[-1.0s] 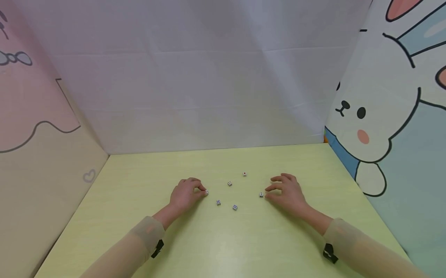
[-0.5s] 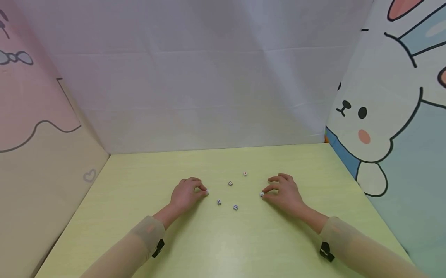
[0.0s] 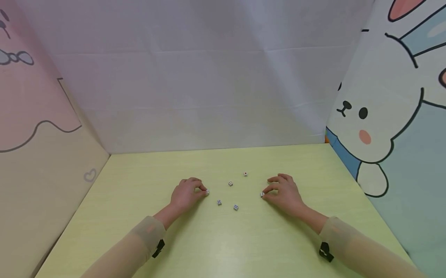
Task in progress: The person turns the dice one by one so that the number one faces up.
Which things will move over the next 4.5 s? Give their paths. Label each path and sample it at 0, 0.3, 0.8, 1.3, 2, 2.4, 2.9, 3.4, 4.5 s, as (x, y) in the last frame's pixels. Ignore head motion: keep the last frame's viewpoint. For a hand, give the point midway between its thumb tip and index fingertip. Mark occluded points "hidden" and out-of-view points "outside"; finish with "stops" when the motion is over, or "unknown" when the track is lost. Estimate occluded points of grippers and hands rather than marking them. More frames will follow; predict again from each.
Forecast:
small white die: (262, 195) (261, 180) (262, 174) (256, 194) (259, 195) (260, 196) (260, 196) (259, 194) (260, 187)
right hand: (263, 195) (262, 182) (262, 175) (257, 195) (261, 197) (263, 196) (265, 194) (261, 195) (261, 189)

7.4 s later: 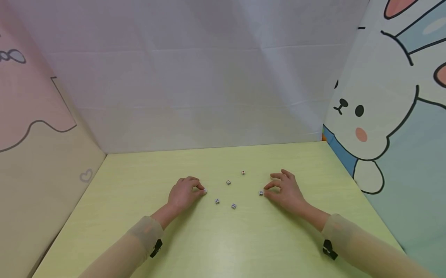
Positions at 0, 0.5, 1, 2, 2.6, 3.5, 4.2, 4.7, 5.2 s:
small white die: (261, 193) (261, 193) (261, 193) (259, 183) (259, 179) (256, 194) (258, 194) stops
right hand: (264, 193) (262, 192) (262, 193) (261, 185) (260, 179) (257, 193) (260, 195) (261, 196) (263, 194)

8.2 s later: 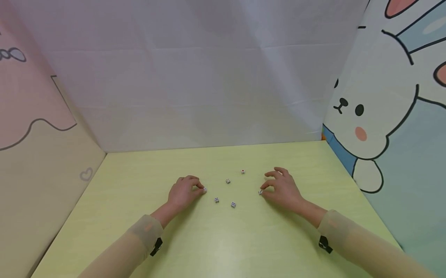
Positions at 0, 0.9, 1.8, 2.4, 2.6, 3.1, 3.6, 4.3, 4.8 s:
small white die: (261, 192) (260, 192) (260, 181) (257, 189) (256, 192) stops
right hand: (261, 192) (261, 193) (261, 180) (258, 190) (258, 192) (260, 194) (262, 194) (260, 195) (259, 194)

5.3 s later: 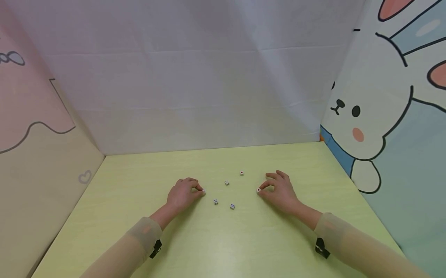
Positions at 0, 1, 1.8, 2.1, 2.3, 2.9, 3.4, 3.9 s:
small white die: (259, 190) (251, 170) (248, 172) stops
right hand: (259, 192) (252, 172) (248, 173) (248, 173) (248, 173) (253, 165) (242, 186) (238, 206)

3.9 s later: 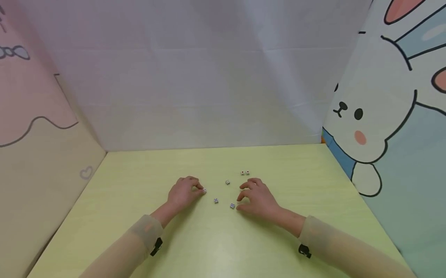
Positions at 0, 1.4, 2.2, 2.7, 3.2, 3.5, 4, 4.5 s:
small white die: (232, 206) (252, 190) (250, 198) stops
right hand: (238, 205) (251, 192) (252, 200) (254, 199) (258, 199) (255, 200) stops

